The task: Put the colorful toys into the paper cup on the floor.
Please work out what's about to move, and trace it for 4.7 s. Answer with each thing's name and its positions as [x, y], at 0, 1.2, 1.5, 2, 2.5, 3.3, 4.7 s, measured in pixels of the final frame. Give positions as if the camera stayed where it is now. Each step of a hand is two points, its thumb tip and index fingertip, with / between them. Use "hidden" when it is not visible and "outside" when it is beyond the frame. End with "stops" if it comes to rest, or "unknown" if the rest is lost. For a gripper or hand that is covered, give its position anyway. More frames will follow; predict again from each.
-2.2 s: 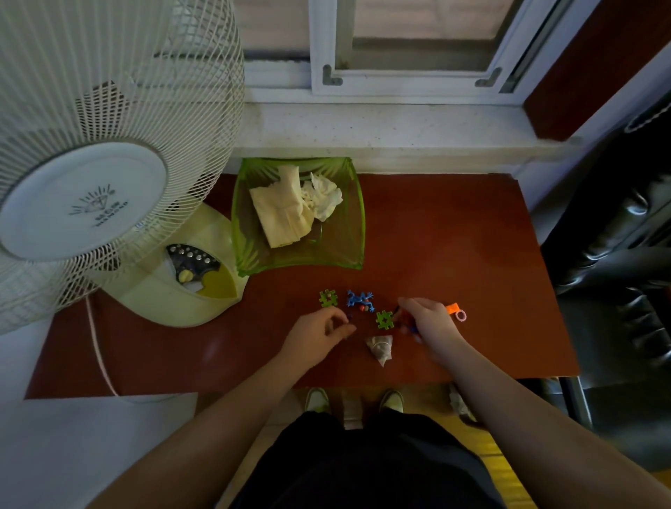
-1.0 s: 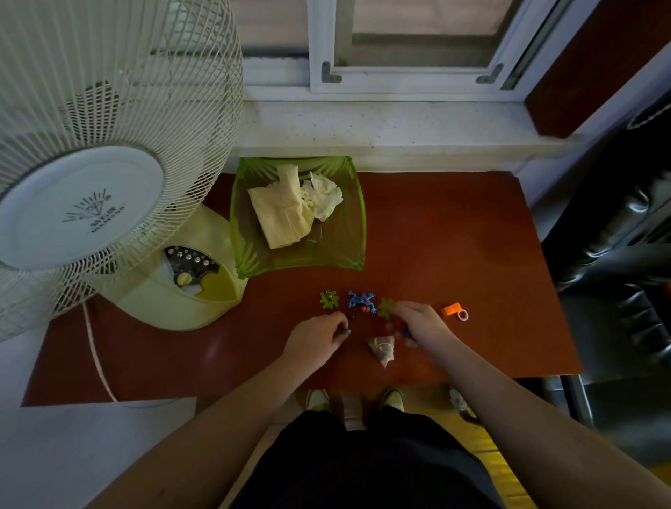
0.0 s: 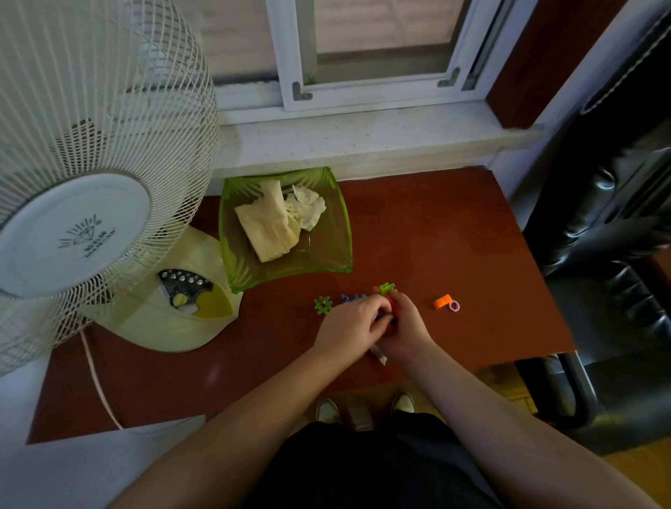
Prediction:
green gear-shaped toy: [387, 288] [523, 346] [638, 420] outside outside outside outside
bunch of red and blue toys: [393, 309] [518, 372] [623, 448] outside outside outside outside
small blue-gray marble: hidden [513, 377] [616, 451] outside outside outside outside
left hand: [390, 312]/[391, 305] [432, 314]/[411, 330] [520, 356]/[492, 370] outside/[659, 485] outside outside outside
right hand: [385, 289]/[370, 289] [516, 347]/[504, 350] [625, 416]/[610, 419] outside outside outside outside

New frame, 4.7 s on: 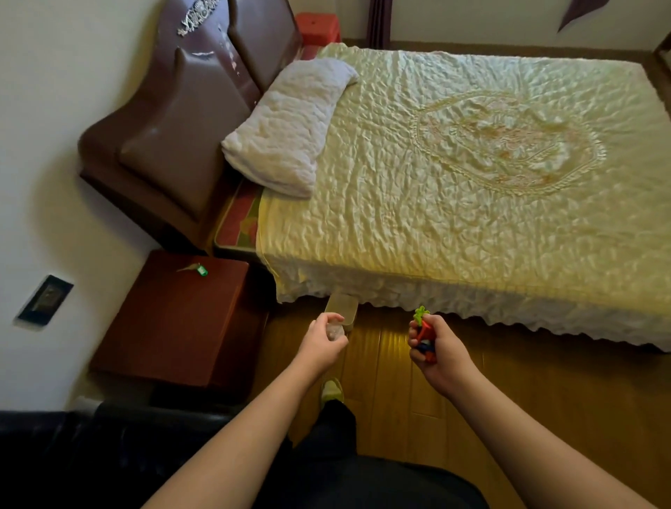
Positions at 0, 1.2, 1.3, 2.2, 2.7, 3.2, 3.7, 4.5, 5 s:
green gear-shaped toy: [420, 314] [392, 293] [394, 297] [433, 276] [547, 347] outside outside outside outside
bunch of red and blue toys: [427, 339] [393, 297] [393, 302] [431, 287] [545, 363] outside outside outside outside
small blue-gray marble: [424, 345] [392, 301] [392, 305] [429, 290] [540, 366] outside outside outside outside
small translucent whitish object: [334, 331] [339, 292] [341, 292] [371, 287] [400, 282] hidden hidden hidden hidden
left hand: [345, 337]/[343, 319] [343, 302]/[336, 298] [343, 303]/[335, 298] [363, 288]/[367, 279] [470, 327]/[482, 316] outside outside outside outside
right hand: [422, 317]/[409, 324] [390, 288]/[383, 292] [390, 292]/[384, 296] [434, 273]/[424, 275] [554, 346]/[535, 345] outside outside outside outside

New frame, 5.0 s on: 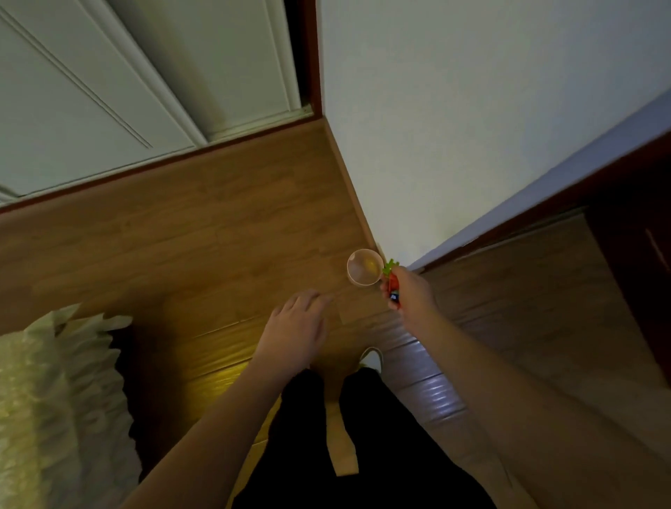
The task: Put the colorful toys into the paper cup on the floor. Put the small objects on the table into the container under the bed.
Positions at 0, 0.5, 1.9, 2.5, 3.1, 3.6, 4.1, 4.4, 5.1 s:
green gear-shaped toy: [390, 268] [369, 272] [364, 253] hidden hidden hidden hidden hidden hidden
bunch of red and blue toys: [393, 290] [370, 282] [361, 244] hidden hidden hidden hidden hidden hidden
small blue-gray marble: [394, 296] [372, 288] hidden hidden hidden hidden hidden hidden hidden
left hand: [326, 316]/[332, 292] [333, 286]/[337, 280] [340, 300]/[343, 277] [523, 386]/[530, 339] outside outside outside outside unknown
right hand: [391, 272]/[382, 279] [369, 274]/[364, 280] [384, 286]/[382, 288] [565, 429]/[609, 398] outside outside outside outside unknown

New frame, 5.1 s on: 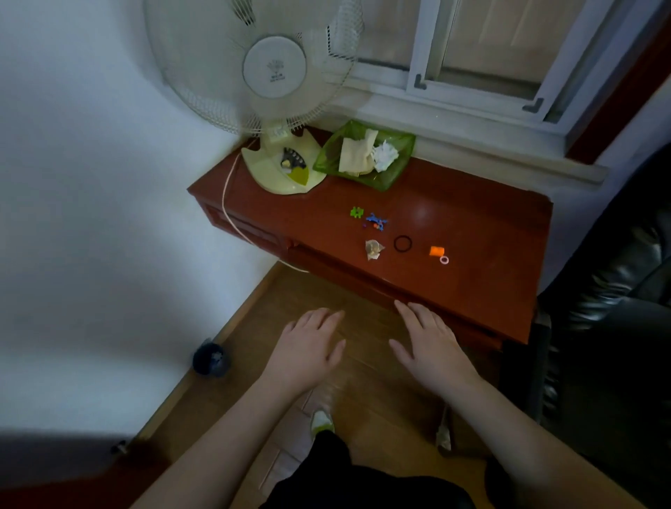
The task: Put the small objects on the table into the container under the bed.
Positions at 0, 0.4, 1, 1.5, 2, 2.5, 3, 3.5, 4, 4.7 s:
crumpled white and red wrapper: [374, 249] [374, 249] [374, 249] [377, 246] hidden hidden hidden hidden hidden [331, 246]
black hair tie: [403, 244] [403, 244] [403, 244] [403, 244] [403, 244] [409, 244] [413, 245] [416, 246] [419, 247] [341, 230]
orange toy block: [436, 251] [436, 251] [436, 251] [436, 251] [436, 251] [435, 249] [462, 232] [481, 240] hidden hidden
left hand: [345, 336]/[344, 304] [339, 263]/[341, 242] [357, 238]/[354, 221] [378, 250]/[378, 234] [383, 241]/[387, 236] [410, 248]/[406, 234] [415, 249]/[427, 242] [450, 260]/[449, 254] [427, 251]/[420, 251] [340, 229]/[349, 227]
right hand: [388, 337]/[399, 294] [376, 271]/[385, 244] [375, 250]/[367, 230] [387, 246]/[381, 226] [431, 245]/[436, 228] [434, 248]/[434, 241] [459, 230]/[462, 229] [479, 237]/[477, 236] [461, 231]/[458, 241] [384, 210]/[381, 214]

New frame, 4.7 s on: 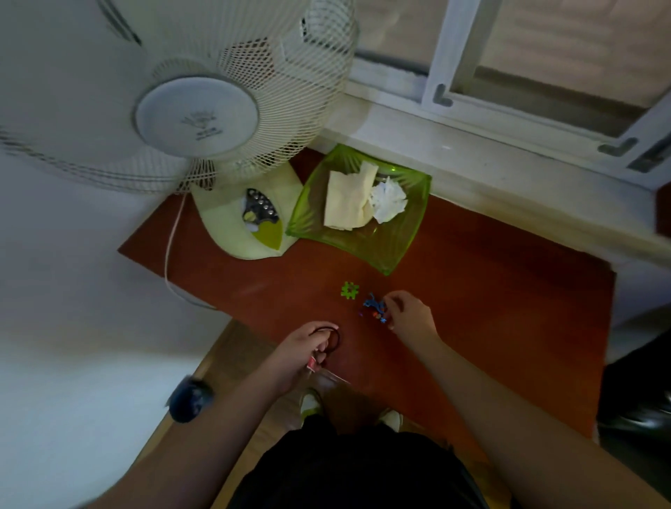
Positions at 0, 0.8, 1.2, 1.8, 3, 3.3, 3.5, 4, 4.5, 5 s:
crumpled white and red wrapper: [313, 362] [301, 339] [305, 343] [316, 350] [301, 352] [302, 354] [300, 354] [294, 357] [294, 352] [288, 353]
black hair tie: [327, 338] [318, 321] [321, 327] [331, 335] [314, 336] [316, 337] [315, 338] [307, 340] [308, 336] [301, 336]
orange toy block: hidden hidden hidden [423, 330] [404, 335] [399, 336] [396, 333] [389, 326] [382, 319] hidden
blue branching toy: [375, 305] [375, 306] [373, 307] [432, 306] [393, 294] [408, 307] [392, 309] [356, 315] [400, 302] [379, 286]
left hand: [325, 335]/[338, 331] [317, 311]/[312, 319] [319, 319]/[316, 324] [326, 328]/[322, 332] [309, 329]/[308, 332] [313, 329]/[308, 333] [312, 329]/[308, 334] [305, 331]/[301, 335] [306, 329]/[303, 330] [299, 328]/[295, 331]
right hand: [388, 299]/[383, 301] [370, 314]/[383, 292] [390, 313]/[384, 302] [414, 309]/[411, 309] [379, 297]/[379, 301] [387, 306]/[385, 316] [375, 301]/[366, 305] [363, 310]/[365, 296] [376, 294]/[375, 303] [364, 284]/[354, 280]

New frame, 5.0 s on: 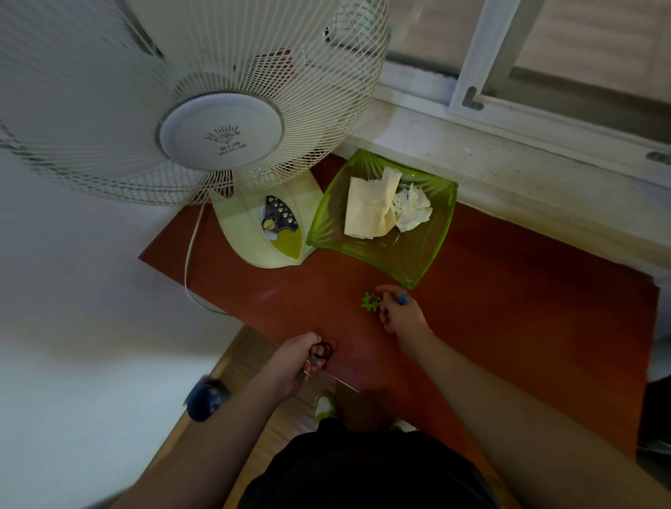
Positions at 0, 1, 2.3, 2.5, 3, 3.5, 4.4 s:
crumpled white and red wrapper: [308, 367] [304, 370] [341, 374] [373, 368] [452, 371] [522, 456] outside
black hair tie: [322, 351] [318, 351] [358, 354] [385, 348] [471, 365] [546, 461] outside
orange toy block: hidden hidden [470, 363] [504, 381] [598, 482] outside outside
blue branching toy: [402, 298] [373, 299] [490, 330] [530, 351] [648, 475] outside hidden
green gear-shaped toy: [370, 301] [373, 308] [456, 328] [493, 343] [604, 436] outside outside
left hand: [319, 341]/[316, 344] [316, 340]/[313, 344] [359, 336]/[356, 348] [391, 333]/[386, 346] [467, 352]/[466, 363] [557, 449]/[553, 459] outside
right hand: [386, 296]/[375, 291] [377, 300]/[389, 287] [454, 320]/[452, 330] [489, 338]/[486, 346] [601, 428]/[596, 440] outside unknown

